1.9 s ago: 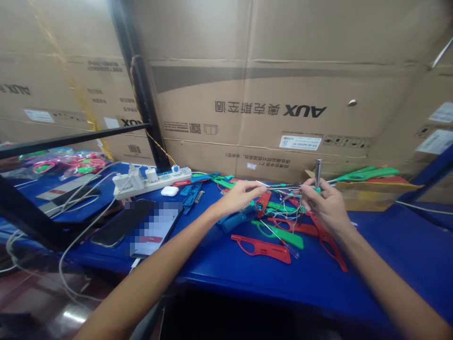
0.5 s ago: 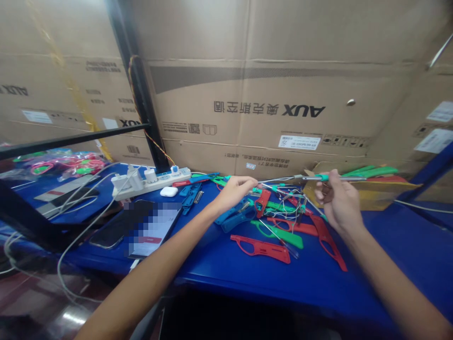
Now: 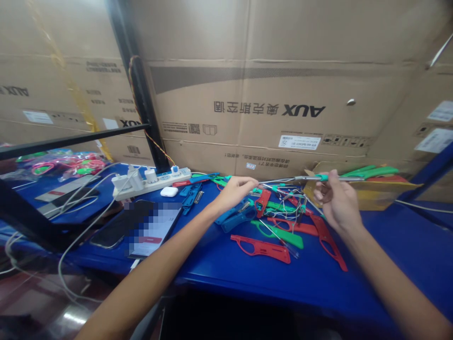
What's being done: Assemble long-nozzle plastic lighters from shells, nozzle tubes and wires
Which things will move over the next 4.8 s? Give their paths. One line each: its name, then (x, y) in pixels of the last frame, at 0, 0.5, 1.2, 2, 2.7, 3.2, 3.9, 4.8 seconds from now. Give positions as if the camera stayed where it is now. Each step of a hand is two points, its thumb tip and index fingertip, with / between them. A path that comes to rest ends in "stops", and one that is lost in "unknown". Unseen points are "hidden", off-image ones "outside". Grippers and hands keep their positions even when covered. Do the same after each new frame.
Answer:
metal nozzle tube with green collar and wires: (330, 178) (327, 178) (313, 185) (308, 194) (301, 198) (298, 197) (294, 202) (276, 216)
left hand: (257, 183)/(262, 191) (260, 183)/(261, 192) (265, 190)/(270, 196) (274, 199)/(277, 185) (275, 207)/(267, 202) (274, 208)/(263, 206) (287, 237)/(297, 193) (283, 214)/(288, 201)
right hand: (331, 170)/(323, 180) (327, 172)/(321, 180) (305, 183)/(297, 185) (300, 194)/(291, 193) (293, 199)/(283, 196) (288, 199)/(277, 195) (283, 204)/(286, 218) (286, 209)/(269, 231)

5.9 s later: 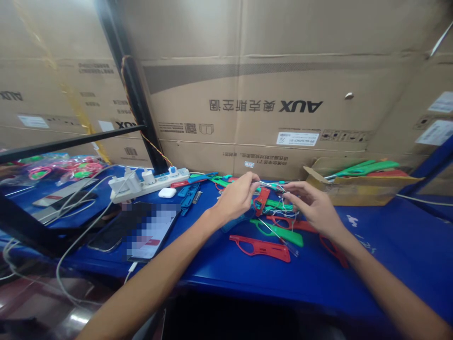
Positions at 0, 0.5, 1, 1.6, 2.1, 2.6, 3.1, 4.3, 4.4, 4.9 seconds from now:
metal nozzle tube with green collar and wires: (253, 185) (250, 186) (238, 190) (224, 206) (207, 246) (208, 246) (210, 246) stops
left hand: (258, 183)/(258, 185) (259, 188)/(262, 183) (262, 187)/(259, 189) (256, 199)/(252, 204) (237, 245)/(242, 245) (235, 245)/(237, 241) (237, 248)/(238, 244) (235, 246)/(236, 249) (237, 247)/(237, 249) (237, 251)/(241, 253)
right hand: (284, 196)/(283, 190) (289, 191)/(287, 189) (289, 192)/(288, 191) (279, 230)/(277, 228) (267, 258)/(262, 257) (270, 257)/(264, 257) (271, 258)/(264, 257) (272, 257)/(265, 257) (272, 258)/(264, 256) (277, 262)/(265, 258)

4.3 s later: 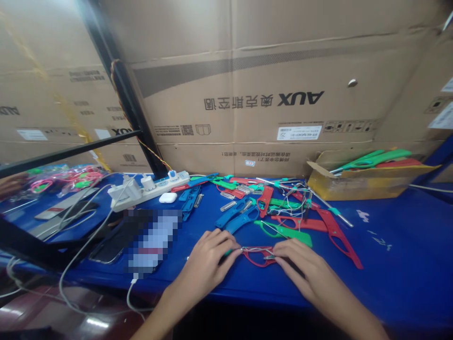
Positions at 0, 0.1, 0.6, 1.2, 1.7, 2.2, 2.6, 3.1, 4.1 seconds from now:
left hand: (240, 251)/(241, 253) (242, 252)/(243, 253) (242, 256)/(246, 257) (243, 255)/(249, 252) (239, 258)/(257, 254) (241, 261)/(261, 252) (243, 263)/(259, 255) stops
right hand: (280, 261)/(272, 260) (280, 261)/(271, 260) (285, 265)/(272, 262) (281, 265)/(272, 259) (280, 271)/(270, 256) (278, 272)/(267, 258) (278, 270)/(267, 259) (276, 272)/(269, 257) (276, 276)/(267, 256)

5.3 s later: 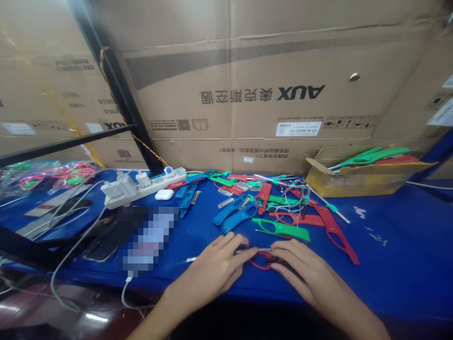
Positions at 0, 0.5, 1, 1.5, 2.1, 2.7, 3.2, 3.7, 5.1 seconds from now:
right hand: (276, 267)/(266, 257) (276, 268)/(264, 254) (275, 267)/(263, 252) (268, 281)/(257, 255) (269, 282)/(257, 254) (270, 280)/(257, 256) (269, 282)/(257, 255) (269, 277)/(258, 253) (271, 274)/(259, 254)

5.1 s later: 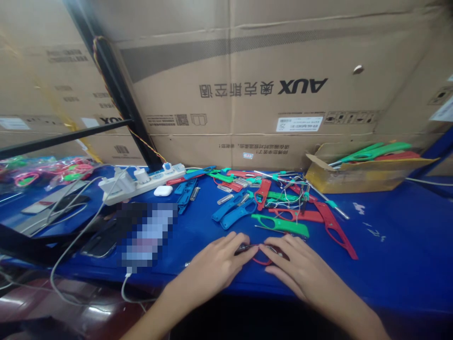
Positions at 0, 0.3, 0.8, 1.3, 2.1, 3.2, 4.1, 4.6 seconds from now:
metal nozzle tube with green collar and wires: (213, 257) (213, 257) (212, 256) (213, 255) (212, 254) (214, 252) (215, 248) (216, 247)
left hand: (243, 258)/(259, 250) (242, 258)/(259, 247) (241, 257)/(256, 246) (242, 258)/(257, 247) (243, 256)/(254, 245) (242, 252)/(252, 252) (243, 252)/(255, 251) (248, 251)/(257, 245)
right hand: (270, 268)/(258, 250) (270, 269)/(258, 249) (269, 269)/(257, 249) (273, 265)/(263, 249) (276, 257)/(269, 255) (276, 256)/(268, 257) stops

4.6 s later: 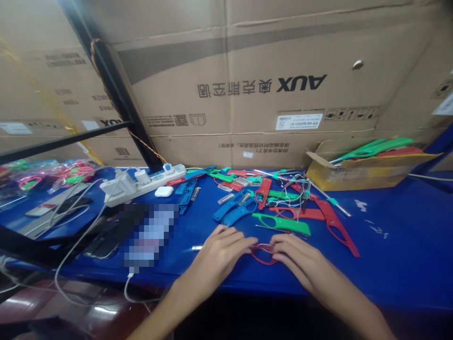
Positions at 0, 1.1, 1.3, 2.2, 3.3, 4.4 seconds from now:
metal nozzle tube with green collar and wires: (217, 246) (218, 246) (218, 247) (218, 247) (217, 247) (212, 236)
red plastic lighter shell half: (270, 252) (271, 252) (272, 252) (271, 253) (270, 252) (264, 243)
left hand: (249, 250)/(258, 244) (244, 250)/(259, 244) (244, 250)/(262, 245) (243, 250)/(262, 247) (238, 249)/(261, 246) (235, 245)/(244, 226)
right hand: (277, 255)/(269, 258) (278, 244)/(273, 246) (277, 240)/(273, 241) (273, 256)/(264, 249) (271, 257)/(263, 254) (284, 244)/(275, 234)

